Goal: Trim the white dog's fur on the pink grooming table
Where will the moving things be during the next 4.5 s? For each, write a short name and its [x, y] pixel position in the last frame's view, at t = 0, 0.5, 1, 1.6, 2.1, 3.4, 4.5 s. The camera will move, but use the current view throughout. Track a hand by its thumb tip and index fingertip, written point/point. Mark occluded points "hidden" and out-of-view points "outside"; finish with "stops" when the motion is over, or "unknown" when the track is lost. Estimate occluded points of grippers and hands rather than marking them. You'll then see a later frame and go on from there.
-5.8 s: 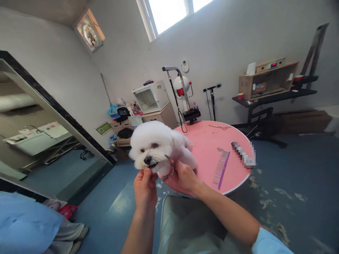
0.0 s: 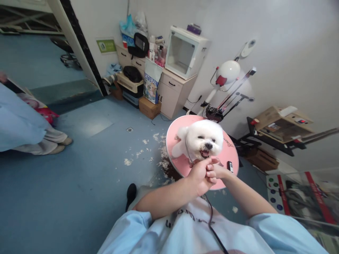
curved silver grooming scissors: hidden hidden [214, 170] [207, 171] [192, 170] [191, 164] [207, 169]
fluffy white dog: [199, 143] [197, 143] [203, 138] [201, 141] [208, 141] [217, 146] hidden
left hand: [211, 158]/[216, 159] [186, 161]/[189, 165] [200, 142]/[203, 143] [194, 142]/[200, 146] [214, 142]/[209, 142] [225, 152]/[221, 150] unknown

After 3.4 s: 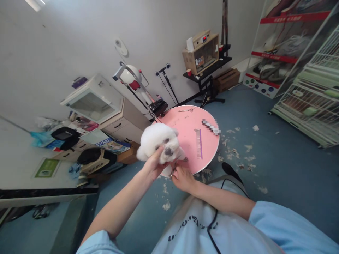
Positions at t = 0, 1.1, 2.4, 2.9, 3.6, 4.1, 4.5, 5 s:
curved silver grooming scissors: [173, 171] [193, 149] [199, 139] stops
black and white electric clipper: [211, 127] [211, 127] [207, 125] [212, 130] [176, 168] [178, 174] [178, 169] [182, 169]
fluffy white dog: [160, 146] hidden [157, 154] [155, 148] [154, 152] stops
right hand: [173, 174]/[174, 167] [194, 152]/[196, 154] [205, 128]/[209, 126] [211, 126]/[209, 130] [175, 173]/[172, 166] [176, 179]/[173, 174] [180, 174]/[176, 171] [182, 170]/[178, 171]

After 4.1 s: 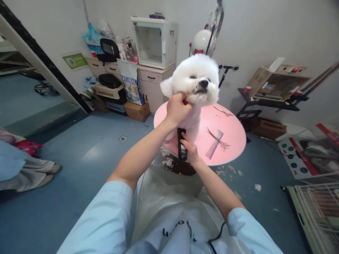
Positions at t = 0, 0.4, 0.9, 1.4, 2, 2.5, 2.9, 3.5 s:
black and white electric clipper: [182, 144] [183, 141] [187, 146] [184, 141] [194, 145] [184, 143] [187, 144] [228, 95]
right hand: [177, 146]/[178, 140] [180, 147]/[179, 142] [185, 145]/[181, 143] [182, 145]/[180, 141] [183, 148]/[186, 140] [178, 147]/[180, 139] [179, 148]/[180, 139] [206, 114]/[209, 105]

